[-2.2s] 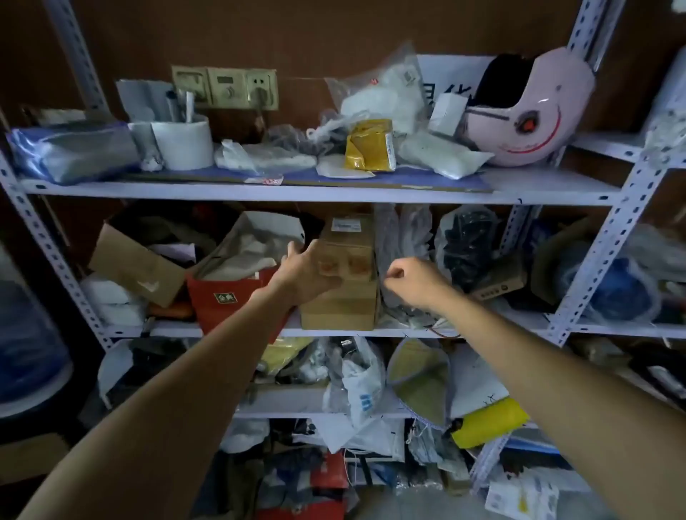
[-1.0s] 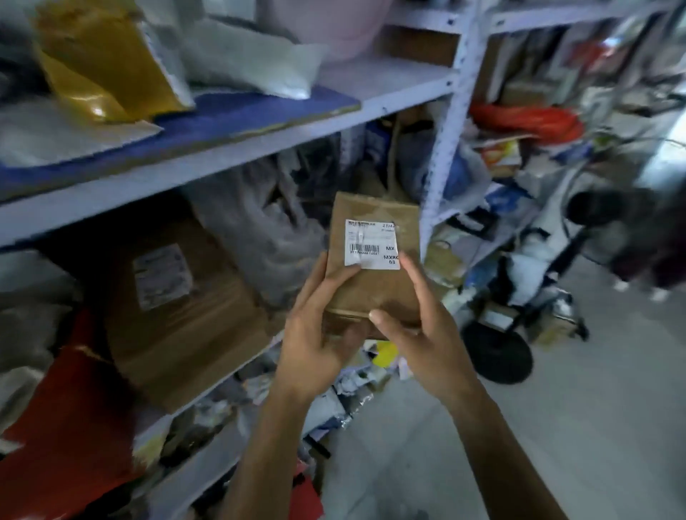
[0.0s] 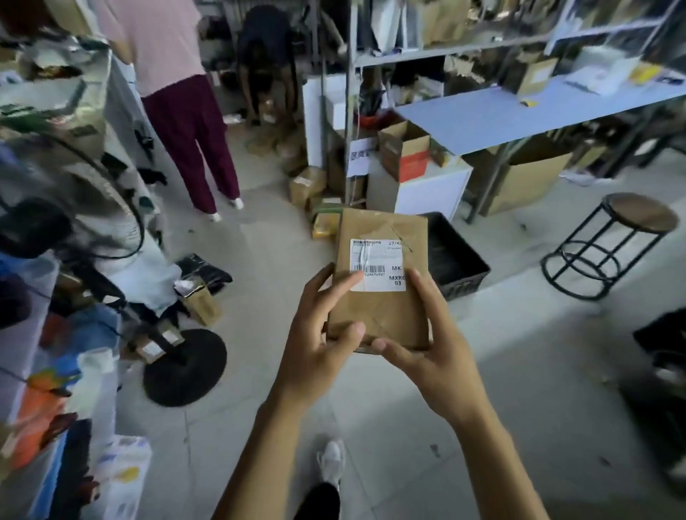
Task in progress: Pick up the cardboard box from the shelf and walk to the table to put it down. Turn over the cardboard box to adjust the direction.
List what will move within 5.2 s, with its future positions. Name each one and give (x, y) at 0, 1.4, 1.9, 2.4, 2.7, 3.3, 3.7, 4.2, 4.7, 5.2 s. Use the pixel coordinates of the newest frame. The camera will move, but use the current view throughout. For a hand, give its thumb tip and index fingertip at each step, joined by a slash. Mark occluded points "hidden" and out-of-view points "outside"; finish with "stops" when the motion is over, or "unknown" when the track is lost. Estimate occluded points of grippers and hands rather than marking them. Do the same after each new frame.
small sealed cardboard box with white label: (381, 279) (644, 128) (660, 77) (665, 54) (626, 49) (584, 42) (569, 54) (547, 90) (545, 104) (539, 103)
left hand: (354, 321)/(361, 272) (614, 150)/(633, 130) (639, 94)/(651, 79) (652, 69)/(657, 54) (622, 64)/(619, 50) (591, 53)/(580, 42) (581, 62)/(567, 53) (557, 98)/(544, 90) (549, 112)/(542, 101) (544, 105)/(536, 98)
right hand: (375, 339)/(409, 267) (623, 150)/(663, 126) (649, 97)/(674, 77) (662, 72)/(675, 54) (632, 62)/(630, 49) (591, 54)/(588, 40) (580, 65)/(567, 51) (560, 97)/(547, 86) (556, 107)/(547, 96) (549, 104)/(543, 94)

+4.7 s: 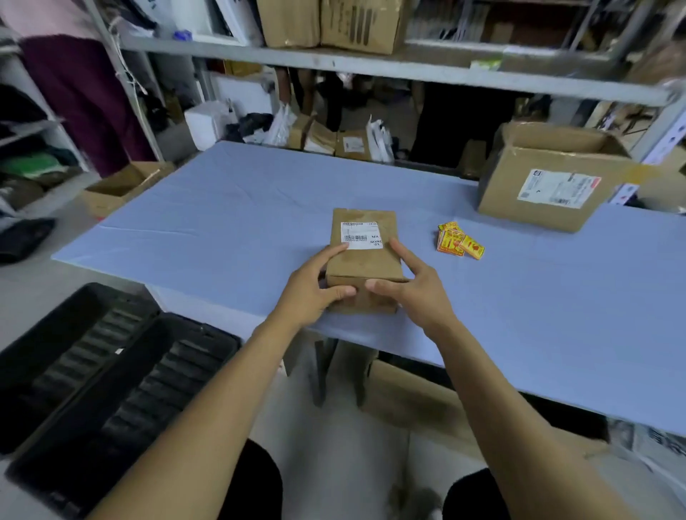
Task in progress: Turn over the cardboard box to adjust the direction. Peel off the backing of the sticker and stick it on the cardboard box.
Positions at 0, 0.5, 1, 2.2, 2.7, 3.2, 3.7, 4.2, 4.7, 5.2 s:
small sealed cardboard box with white label: (363, 258) (365, 247) (367, 234) (370, 238) (359, 233) (349, 233) stops
yellow and red fragile sticker: (472, 248) (472, 248) (472, 248) (472, 248) (472, 248) (472, 248) (472, 248) (475, 249) (410, 284) (399, 294)
left hand: (354, 288)/(348, 243) (356, 261)/(352, 229) (359, 250)/(347, 213) (333, 254)/(327, 215) (350, 263)/(336, 212) (425, 315)/(421, 270) (470, 260)/(457, 230) (467, 250)/(455, 233) (405, 285)/(409, 278) (402, 288)/(401, 284)
right hand: (367, 285)/(387, 237) (369, 266)/(387, 228) (369, 252)/(389, 215) (381, 267)/(411, 219) (382, 265)/(405, 217) (450, 289)/(472, 256) (468, 261)/(486, 236) (466, 257)/(482, 226) (420, 286)/(419, 278) (420, 288)/(412, 293)

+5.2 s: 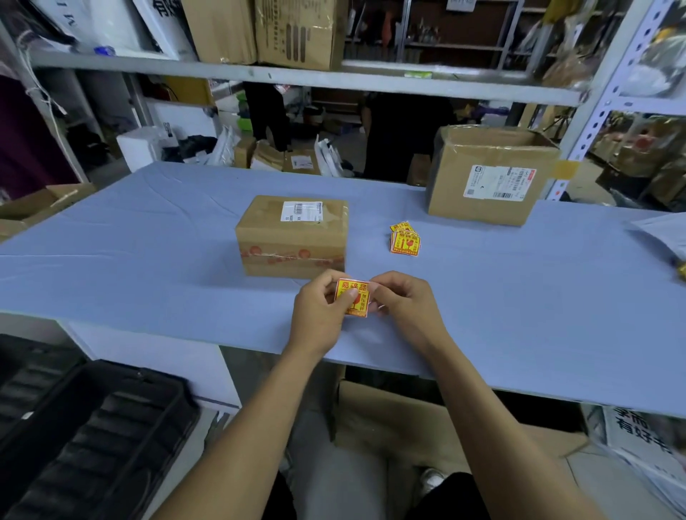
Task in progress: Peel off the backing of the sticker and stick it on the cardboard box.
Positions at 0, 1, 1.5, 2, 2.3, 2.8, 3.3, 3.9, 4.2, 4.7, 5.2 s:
yellow and red fragile sticker: (353, 297) (366, 293) (366, 291) (365, 297) (364, 295) (364, 295) (364, 295) (363, 296) (361, 296) (366, 289) (366, 293)
left hand: (354, 288)/(353, 283) (359, 293)/(363, 284) (357, 294)/(361, 289) (360, 295)/(363, 291) (360, 293)/(363, 289) (358, 293)/(363, 291) (358, 296)/(362, 292) (359, 297)/(363, 291) (353, 294)/(361, 290) (359, 296)/(360, 296) (359, 297)/(361, 296)
right hand: (374, 286)/(366, 293) (370, 296)/(359, 298) (367, 298)/(357, 301) (370, 300)/(359, 304) stops

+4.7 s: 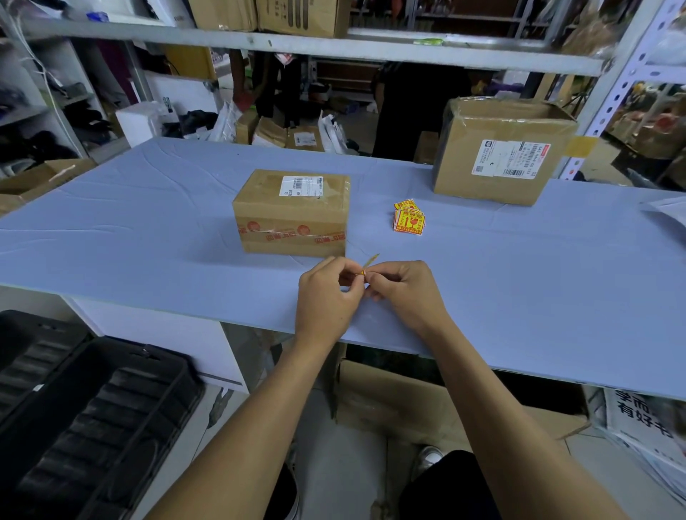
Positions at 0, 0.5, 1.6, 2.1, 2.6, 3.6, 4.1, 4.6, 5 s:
yellow and red fragile sticker: (367, 267) (366, 271) (355, 269) (354, 265) (364, 276) (335, 263) (324, 228) stops
white sticker backing paper: hidden hidden (378, 270) (396, 275) (407, 264) stops
left hand: (359, 274)/(360, 273) (359, 275)/(361, 273) (334, 262)/(339, 264) (329, 259)/(333, 262) (360, 269)/(357, 279) (317, 254)/(320, 258) (309, 220)/(308, 226) (310, 214)/(309, 221) (312, 215)/(311, 223)
right hand: (372, 274)/(359, 279) (373, 274)/(361, 282) (399, 276)/(390, 284) (407, 264)/(405, 285) (363, 282)/(365, 280) (344, 264)/(348, 277) (334, 225)/(337, 238) (336, 219)/(340, 236) (338, 219)/(341, 238)

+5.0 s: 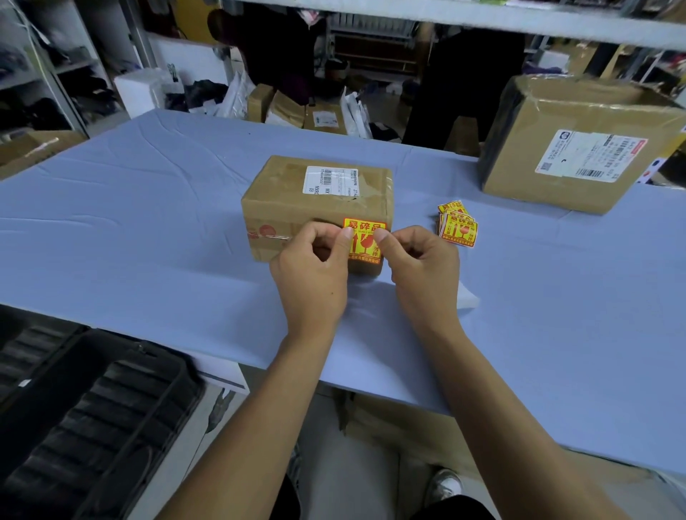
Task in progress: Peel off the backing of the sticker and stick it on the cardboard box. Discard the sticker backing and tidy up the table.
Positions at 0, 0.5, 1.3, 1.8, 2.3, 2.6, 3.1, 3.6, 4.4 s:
left hand: (346, 223)/(344, 233) (346, 225)/(343, 238) (349, 224)/(324, 189) (358, 233)/(322, 188) (357, 255)/(321, 190) (353, 240)/(321, 190) (340, 223)/(322, 189) (341, 215)/(323, 190) (396, 307)/(391, 273)
right hand: (379, 229)/(382, 254) (379, 230)/(390, 262) (373, 225)/(378, 199) (363, 240)/(376, 201) (372, 239)/(376, 199) (367, 251)/(377, 200) (374, 233)/(380, 197) (380, 224)/(381, 197) (468, 291)/(465, 265)

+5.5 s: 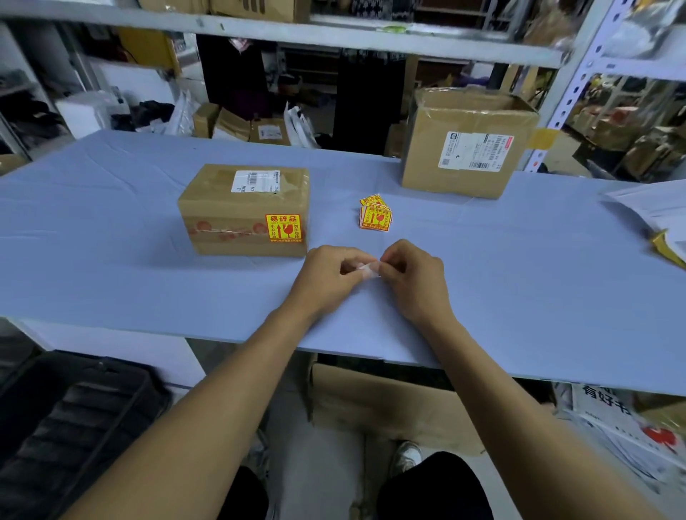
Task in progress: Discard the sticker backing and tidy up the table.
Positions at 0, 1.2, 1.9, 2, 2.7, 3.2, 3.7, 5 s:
left hand: (377, 269)/(380, 267) (365, 266)/(366, 264) (361, 266)/(363, 265) (361, 268)/(365, 268) (360, 268)/(362, 267) (360, 271)/(365, 264) (395, 232)/(392, 229) (346, 111)/(344, 112)
right hand: (376, 264)/(384, 269) (369, 275)/(378, 271) (370, 275)/(371, 273) (370, 274)/(372, 275) (372, 267)/(368, 273) (365, 268)/(381, 277) (450, 233)/(448, 231) (428, 117)/(426, 128)

